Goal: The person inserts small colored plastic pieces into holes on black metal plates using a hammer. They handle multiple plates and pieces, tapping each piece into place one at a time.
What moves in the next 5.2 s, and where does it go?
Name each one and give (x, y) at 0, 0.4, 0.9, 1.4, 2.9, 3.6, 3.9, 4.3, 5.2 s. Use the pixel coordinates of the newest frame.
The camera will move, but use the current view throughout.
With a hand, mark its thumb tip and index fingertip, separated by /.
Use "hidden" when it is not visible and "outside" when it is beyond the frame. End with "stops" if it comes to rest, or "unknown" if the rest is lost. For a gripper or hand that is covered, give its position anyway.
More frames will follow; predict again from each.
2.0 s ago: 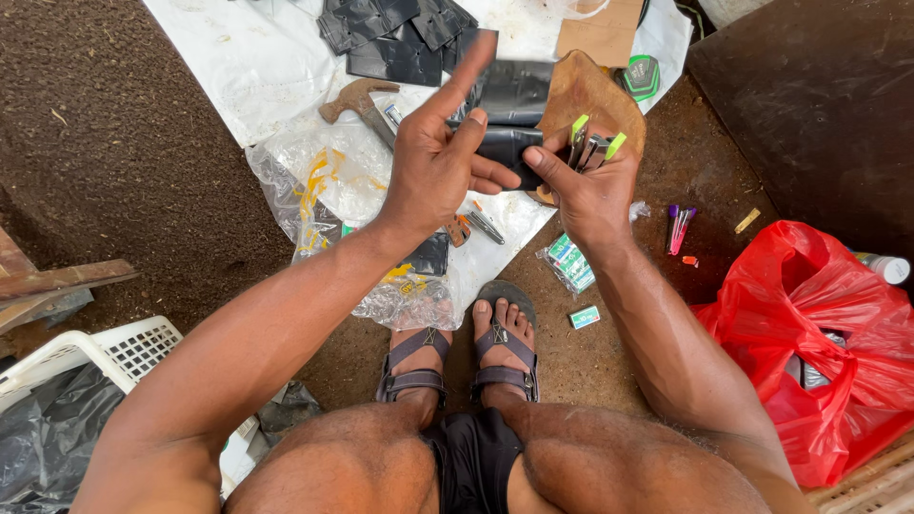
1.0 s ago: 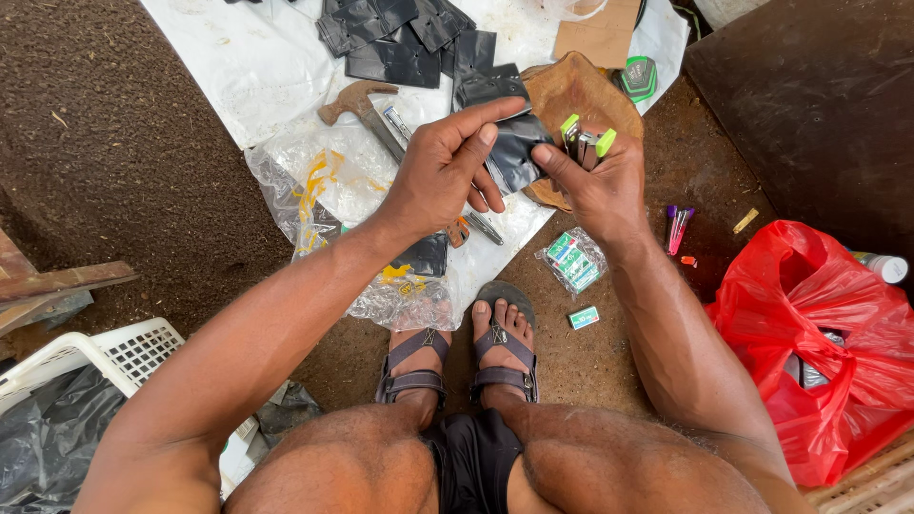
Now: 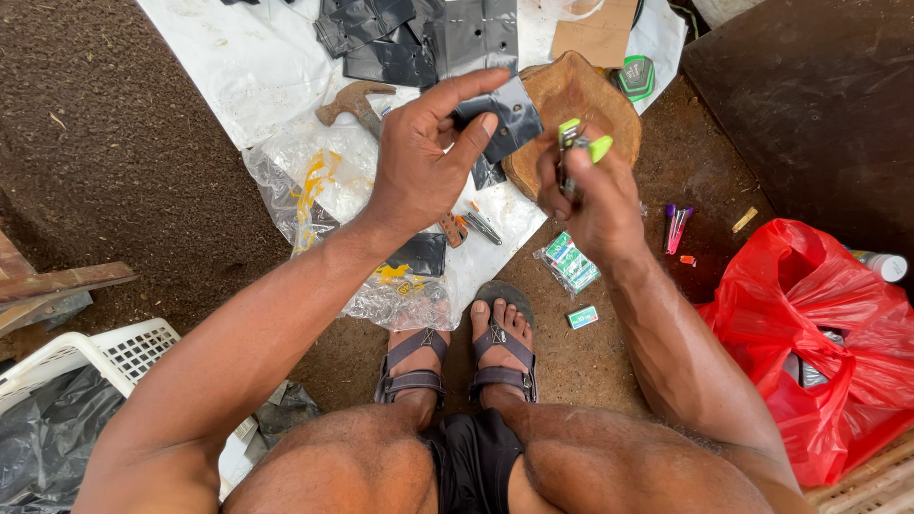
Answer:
small metal stapler with green tips: (576, 157) (536, 174) (540, 165) (538, 166) (559, 160) (526, 173) (525, 174) (582, 136) (602, 142)
stack of black perforated plastic sheets: (493, 93) (492, 92) (501, 95) (505, 94) (505, 93) (512, 94) (510, 98) (494, 98) (511, 121)
left hand: (491, 124)/(502, 76) (496, 125)/(503, 71) (505, 133)/(515, 78) (508, 136)/(519, 81) (504, 133)/(516, 83) (502, 122)/(520, 84) (481, 126)/(515, 82) (482, 108)/(489, 69) (486, 130)/(516, 107)
right hand: (576, 149)/(548, 143) (556, 151)/(524, 147) (558, 140)/(524, 142) (552, 141)/(533, 146) (584, 137)/(548, 131) (539, 155)/(518, 156) (536, 158)/(517, 157) (530, 149)/(549, 117) (552, 134)/(557, 143)

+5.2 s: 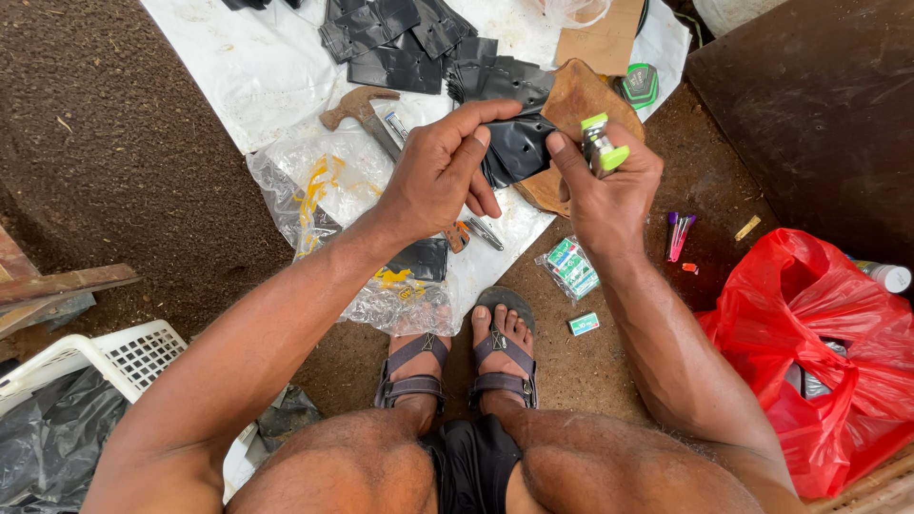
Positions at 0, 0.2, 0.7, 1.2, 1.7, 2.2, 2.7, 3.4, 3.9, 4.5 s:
small metal stapler with green tips: (601, 147) (599, 139) (579, 154) (527, 180) (531, 174) (531, 169) (545, 168) (546, 167) (516, 180) (510, 175)
stack of black perforated plastic sheets: (511, 126) (519, 126) (510, 116) (504, 105) (512, 106) (513, 106) (509, 111) (515, 117) (510, 105) (511, 110)
left hand: (487, 134)/(516, 112) (490, 133)/(522, 107) (496, 129)/(511, 106) (488, 113)/(502, 87) (496, 118)/(511, 88) (497, 121)/(511, 92) (494, 121)/(505, 94) (499, 130)/(512, 99) (491, 117)/(504, 88) (495, 123)/(508, 93)
right hand: (553, 139)/(557, 147) (562, 139)/(558, 139) (536, 153)/(540, 155) (544, 165)/(513, 160) (547, 157)/(514, 148) (542, 151)/(519, 152) (561, 146)/(534, 147) (557, 143)/(538, 149) (532, 163)/(510, 170) (514, 162)/(501, 160)

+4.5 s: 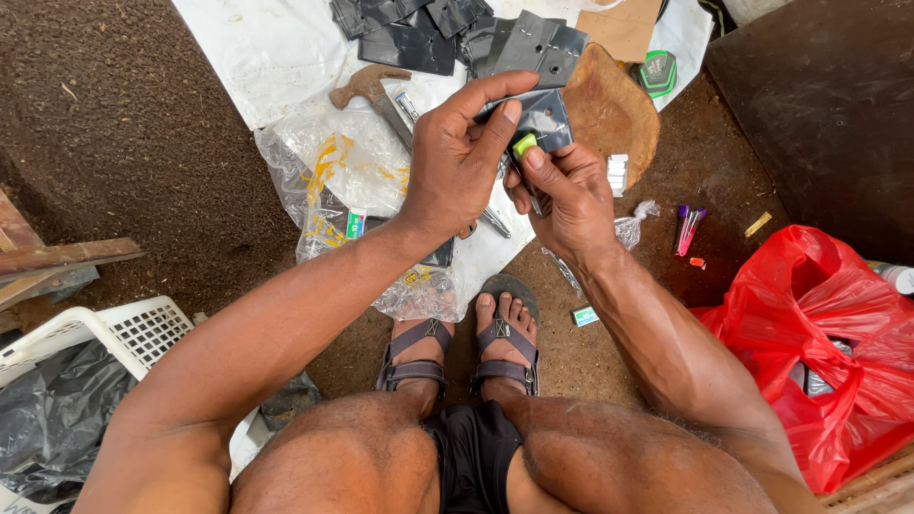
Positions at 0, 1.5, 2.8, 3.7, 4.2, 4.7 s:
small metal stapler with green tips: (528, 166) (613, 144) (547, 171) (543, 165) (547, 165) (566, 160)
stack of black perforated plastic sheets: (536, 97) (533, 119) (517, 85) (523, 92) (526, 95) (524, 101)
left hand: (518, 110)/(532, 79) (508, 118)/(536, 103) (501, 93)/(517, 60) (510, 104)/(525, 75) stops
right hand: (534, 152)/(519, 150) (558, 138)/(565, 145) (573, 152)/(536, 149) (561, 139)/(530, 131) (555, 138)/(536, 142) (585, 134)/(551, 129)

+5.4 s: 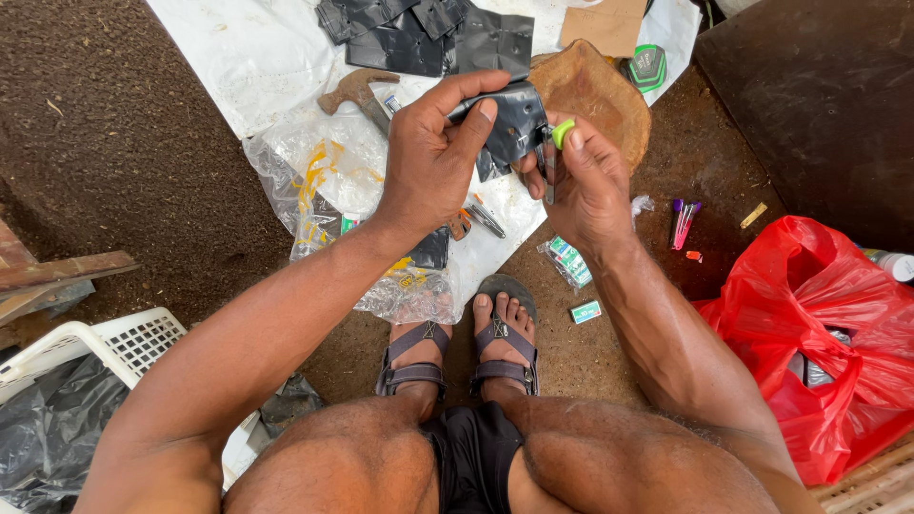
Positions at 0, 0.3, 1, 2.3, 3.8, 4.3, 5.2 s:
small metal stapler with green tips: (553, 157) (528, 170) (516, 166) (605, 128) (533, 165) (534, 157) (531, 152)
stack of black perforated plastic sheets: (507, 97) (508, 88) (511, 92) (510, 120) (489, 85) (503, 93) (503, 92)
left hand: (492, 111)/(503, 82) (492, 103)/(503, 73) (496, 110)/(506, 81) (489, 116)/(515, 101) (477, 88)/(492, 65) (490, 103)/(506, 79) (492, 106)/(507, 81)
right hand: (574, 134)/(535, 126) (549, 146)/(523, 162) (523, 143)/(507, 146) (562, 123)/(565, 121) (563, 149)/(520, 146) (555, 133)/(514, 116) (546, 125)/(523, 144)

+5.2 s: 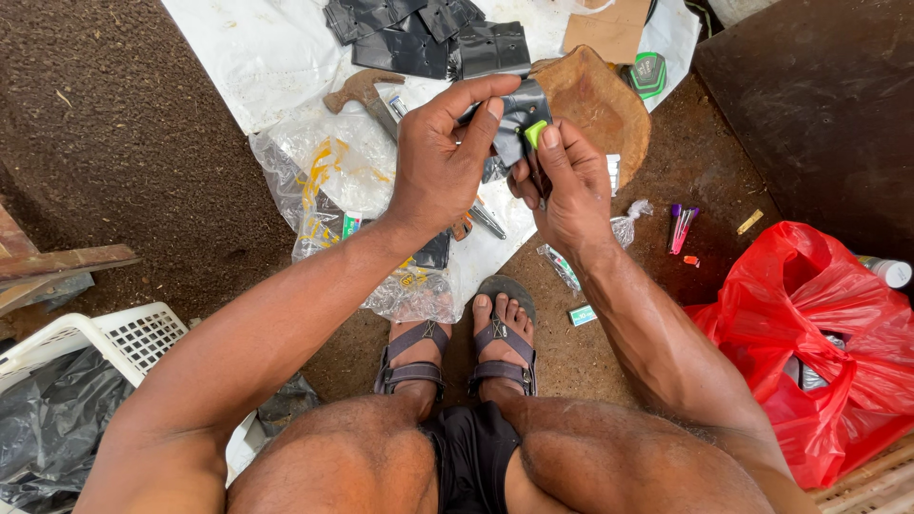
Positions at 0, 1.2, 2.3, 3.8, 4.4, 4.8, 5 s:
small metal stapler with green tips: (537, 154) (551, 155) (589, 145) (639, 117) (628, 130) (627, 133) (621, 136)
stack of black perforated plastic sheets: (511, 94) (507, 93) (512, 109) (550, 85) (549, 91) (548, 97) (544, 101)
stapled black plastic strip: hidden hidden hidden (495, 168) (481, 186) (470, 200) (461, 211)
left hand: (500, 108)/(515, 83) (493, 103)/(507, 79) (497, 115)/(512, 92) (487, 145)/(492, 97) (487, 152)/(497, 117) (471, 187)/(488, 175) (476, 150)/(482, 196)
right hand: (552, 128)/(529, 147) (578, 132)/(534, 129) (542, 139)/(549, 154) (596, 113)/(593, 101) (585, 131)/(585, 82) (583, 133)/(576, 100) (581, 140)/(583, 102)

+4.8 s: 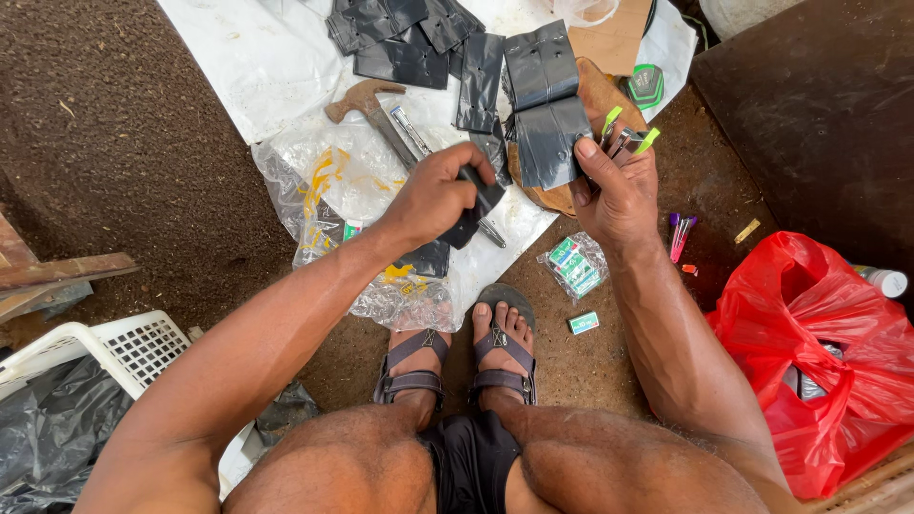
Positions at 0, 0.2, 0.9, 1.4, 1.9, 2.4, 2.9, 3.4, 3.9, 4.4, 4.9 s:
small metal stapler with green tips: (624, 141) (619, 144) (609, 150) (588, 168) (586, 164) (598, 145) (588, 149) (563, 159) (539, 176) stops
stack of black perforated plastic sheets: (547, 106) (543, 110) (539, 120) (523, 151) (523, 143) (505, 127) (507, 125) (487, 98) (499, 97) (503, 102) (507, 103)
stapled black plastic strip: (470, 206) (460, 217) (467, 241) stops
left hand: (471, 193)/(488, 182) (476, 156)/(481, 202) (502, 157)/(506, 94) (511, 145)/(531, 101) (519, 153)/(546, 129) (504, 132)/(530, 113) (498, 140)/(519, 113) (497, 131)/(504, 81) (500, 133)/(510, 80) (508, 136)/(518, 81) (511, 139)/(522, 86)
right hand: (581, 141)/(574, 109) (579, 148)/(581, 110) (567, 151)/(564, 127) (548, 181)/(539, 157) (551, 179)/(546, 166) (548, 154)/(556, 155) (545, 146)/(553, 156) (576, 154)/(551, 154) (558, 152)/(525, 151) (555, 151)/(523, 148) (552, 146)/(526, 153)

